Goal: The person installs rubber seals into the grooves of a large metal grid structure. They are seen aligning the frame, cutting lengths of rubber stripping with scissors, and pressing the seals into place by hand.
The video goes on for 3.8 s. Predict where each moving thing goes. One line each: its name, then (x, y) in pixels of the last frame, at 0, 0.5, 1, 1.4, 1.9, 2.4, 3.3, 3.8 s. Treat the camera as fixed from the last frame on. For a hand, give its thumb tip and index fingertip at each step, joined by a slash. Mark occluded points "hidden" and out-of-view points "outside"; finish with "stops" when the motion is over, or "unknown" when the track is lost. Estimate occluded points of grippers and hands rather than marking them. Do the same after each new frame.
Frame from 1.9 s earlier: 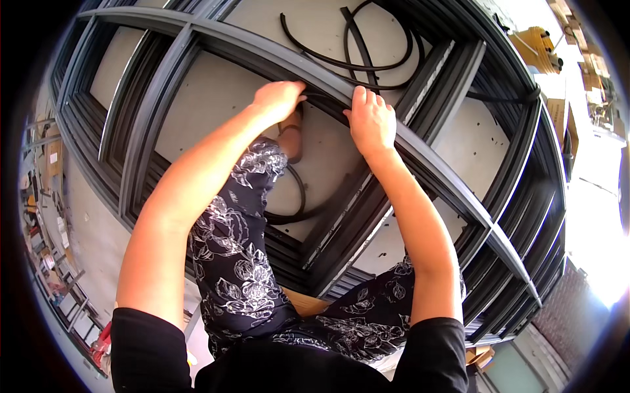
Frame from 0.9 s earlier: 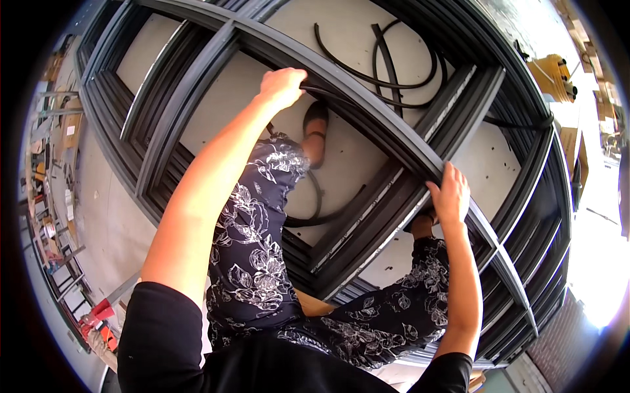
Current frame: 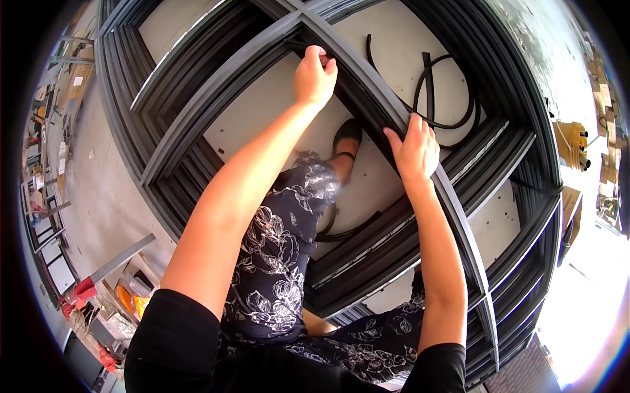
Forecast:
black rubber seal strip: (340, 77) (347, 78) (349, 78) (355, 84) (352, 84) (354, 86) (350, 91) (347, 77)
left hand: (333, 59)/(323, 52) (331, 67)/(330, 59) (331, 65)/(327, 58) (336, 71)/(331, 59) (333, 72)/(329, 58) (333, 74)/(331, 61) (328, 73)/(328, 59) (326, 43)/(314, 51)
right hand: (392, 131)/(412, 124) (370, 95)/(392, 96) (378, 105)/(392, 94) (396, 132)/(414, 116) (406, 148)/(426, 130) (413, 156)/(432, 143) (430, 189)/(446, 176) (387, 116)/(410, 117)

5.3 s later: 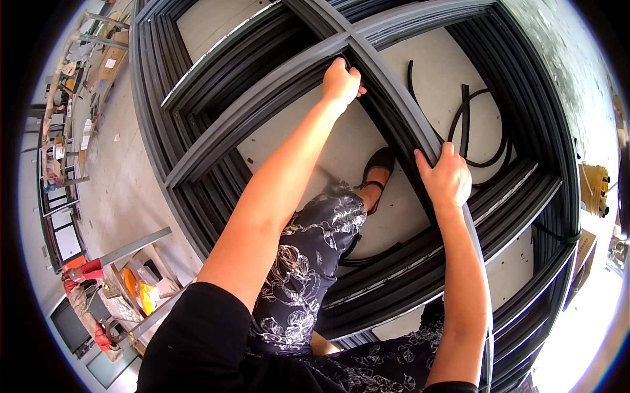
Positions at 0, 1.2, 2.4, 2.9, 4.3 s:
left hand: (354, 69)/(352, 73) (364, 63)/(361, 69) (302, 50)/(292, 77) stops
right hand: (420, 154)/(443, 159) (384, 94)/(404, 94) (355, 55)/(375, 52) stops

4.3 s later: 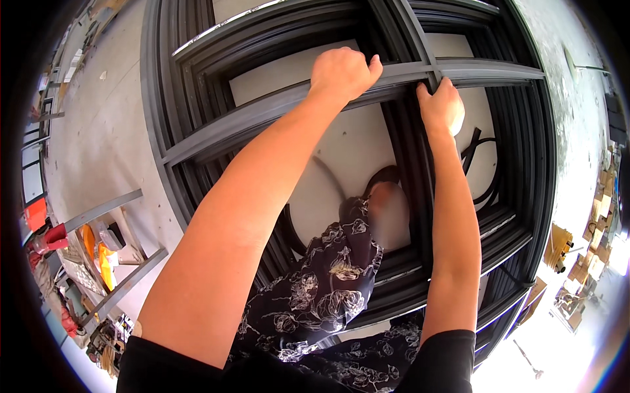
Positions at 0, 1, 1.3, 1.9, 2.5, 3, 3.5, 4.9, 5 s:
right hand: (420, 86)/(438, 93) (420, 105)/(439, 103) (426, 118)/(446, 117) (436, 148)/(456, 147) (438, 176)/(461, 170) (439, 175)/(459, 172) (442, 210)/(464, 209) (419, 87)/(450, 71) (417, 87)/(449, 71)

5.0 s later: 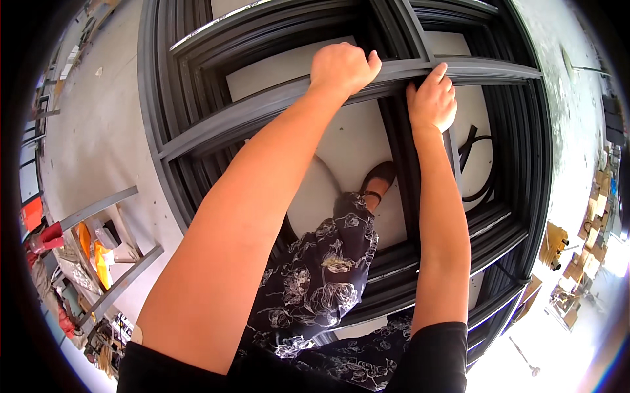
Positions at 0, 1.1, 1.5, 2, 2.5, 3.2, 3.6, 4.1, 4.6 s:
left hand: (373, 57)/(349, 77) (373, 55)/(350, 71) (372, 53)/(350, 66) (340, 49)/(323, 35) (358, 170)/(357, 148) (300, 218)/(294, 213) (295, 234)/(290, 228) (287, 234)/(284, 224) unknown
right hand: (414, 83)/(447, 67) (423, 87)/(441, 88) (443, 245)/(461, 242) (434, 252)/(447, 256) (434, 279)/(443, 280) (435, 308)/(449, 304) (433, 311)/(448, 306) (433, 310)/(447, 306) (419, 318)/(438, 316)

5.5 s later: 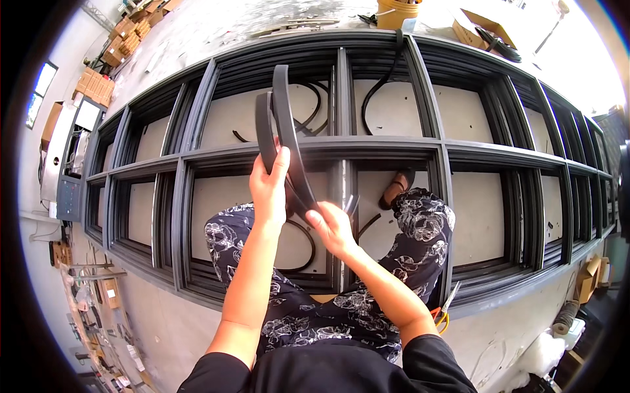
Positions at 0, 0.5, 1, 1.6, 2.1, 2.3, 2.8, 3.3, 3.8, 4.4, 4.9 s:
black rubber strip with trimmed end: (274, 167) (290, 241) (285, 248) (285, 251) (291, 246) (290, 247) (288, 245) (270, 272) (359, 249) (319, 259) (298, 256)
curved black rubber strip: (292, 157) (353, 174) (348, 167) (349, 149) (340, 135) (338, 136) (335, 134) (340, 142) stops
scissors with orange and yellow handles: (444, 310) (444, 310) (444, 310) (444, 310) (444, 310) (444, 310) (444, 310) (444, 310) (439, 310) (442, 309) (350, 293)
left hand: (280, 151)/(282, 147) (263, 200)/(278, 201) (259, 205)/(276, 208) (264, 213)/(280, 216) (275, 210)/(291, 214) (272, 211)/(288, 215) (272, 211)/(287, 206) (210, 213)/(242, 237) (393, 267)/(390, 253) (369, 254)/(359, 266) (356, 255)/(356, 258)
right hand: (309, 213)/(313, 208) (347, 197)/(361, 190) (344, 196)/(359, 182) (349, 177)/(359, 165) (342, 166)/(357, 151) (344, 165)/(360, 149) (352, 163)/(368, 147) (434, 274)/(445, 263) (429, 322)/(444, 309) (442, 314)/(453, 306) (376, 313)/(372, 292)

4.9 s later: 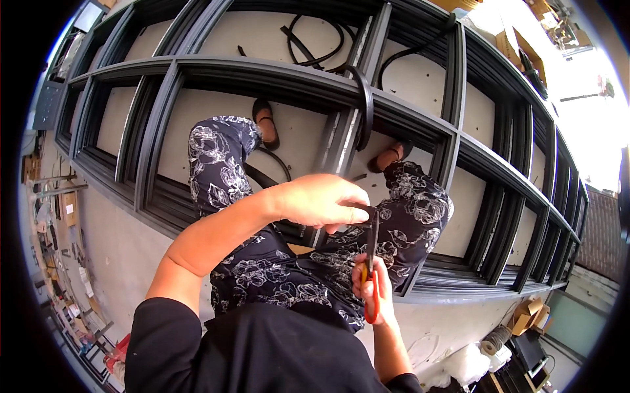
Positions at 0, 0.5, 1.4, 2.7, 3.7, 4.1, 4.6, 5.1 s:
black rubber strip with trimmed end: (310, 206) (298, 207) (290, 200) (311, 191) (318, 184) (325, 92) (321, 173) (313, 184)
scissors with orange and yellow handles: (371, 267) (349, 252) (388, 250) (391, 221) (394, 213) (354, 192) (327, 138) (387, 157)
left hand: (366, 219)/(359, 220) (350, 216)/(346, 219) (344, 218)/(334, 217) (354, 182)/(353, 180) (353, 159)/(359, 171) outside (330, 214)/(333, 213) (323, 205)/(329, 210)
right hand: (367, 286)/(358, 258) (339, 273)/(341, 252) (386, 290)/(387, 266) (384, 270)/(401, 242) (370, 230)/(385, 224) (318, 196)/(337, 178) (313, 147)/(321, 141) (416, 173)/(406, 172)

